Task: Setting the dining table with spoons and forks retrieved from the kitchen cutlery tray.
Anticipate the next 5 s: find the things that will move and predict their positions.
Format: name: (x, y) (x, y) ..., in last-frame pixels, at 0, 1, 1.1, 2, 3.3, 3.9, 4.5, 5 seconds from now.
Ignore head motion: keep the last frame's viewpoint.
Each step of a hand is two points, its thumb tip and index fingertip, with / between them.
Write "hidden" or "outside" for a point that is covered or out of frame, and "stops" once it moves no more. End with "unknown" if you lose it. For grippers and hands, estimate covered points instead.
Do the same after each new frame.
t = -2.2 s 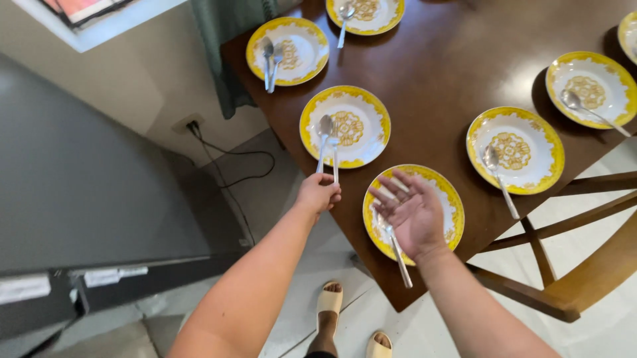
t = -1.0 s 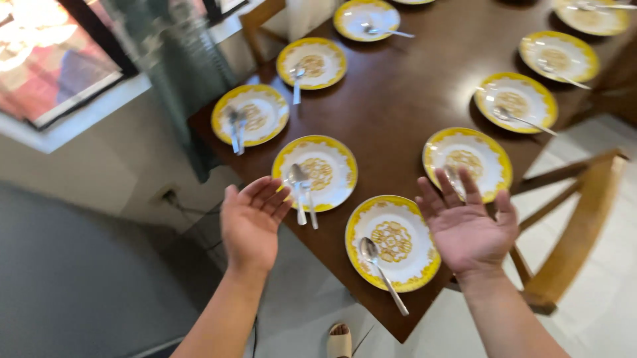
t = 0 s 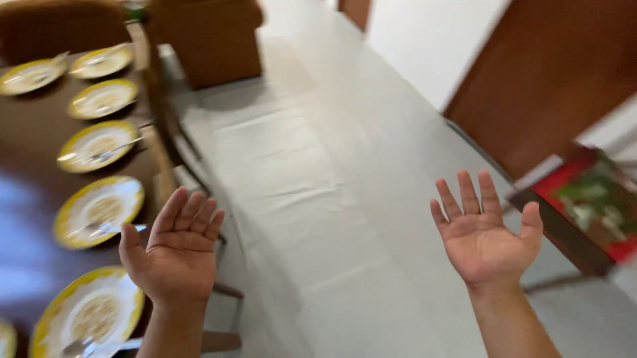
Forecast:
left hand: (120, 227)/(183, 198) outside outside unknown

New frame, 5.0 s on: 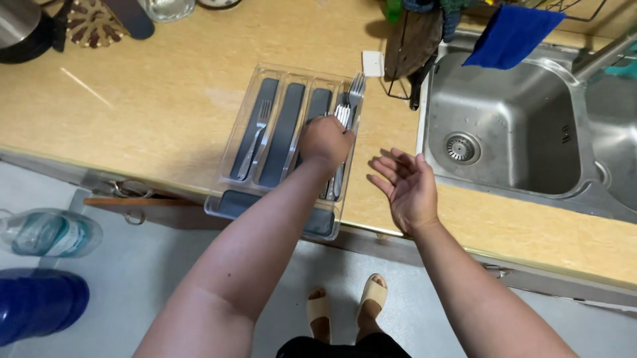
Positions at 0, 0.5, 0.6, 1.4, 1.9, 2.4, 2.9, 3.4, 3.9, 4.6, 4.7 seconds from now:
silver fork with patterned handle: (353, 107) (353, 108) (353, 107) (355, 146) (529, 258) outside outside hidden hidden hidden hidden
left hand: (351, 131)/(341, 132) (350, 137)/(340, 139) (348, 132)/(341, 132) (345, 182)/(346, 168) (475, 267)/(484, 252) outside outside unknown
right hand: (421, 154)/(392, 153) (423, 152)/(393, 150) (422, 153)/(393, 151) (421, 164)/(395, 155) outside/(583, 251) outside outside unknown

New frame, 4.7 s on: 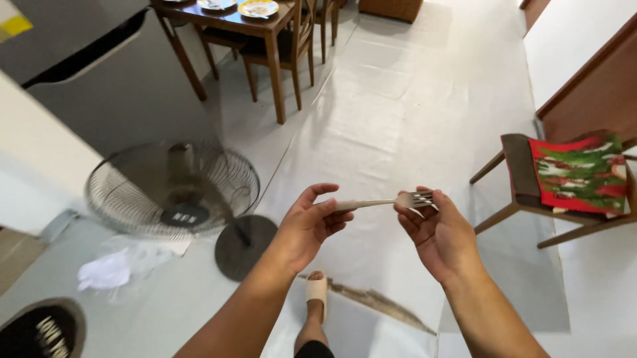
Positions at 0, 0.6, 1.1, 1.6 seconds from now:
silver fork with patterned handle: (378, 203) (349, 81) (334, 34) (316, 6)
left hand: (332, 199)/(335, 190) (324, 71)/(327, 71) (319, 31)/(314, 31) (308, 23)/(308, 27)
right hand: (440, 192)/(420, 190) (387, 76)/(388, 85) (360, 24)/(362, 31) outside

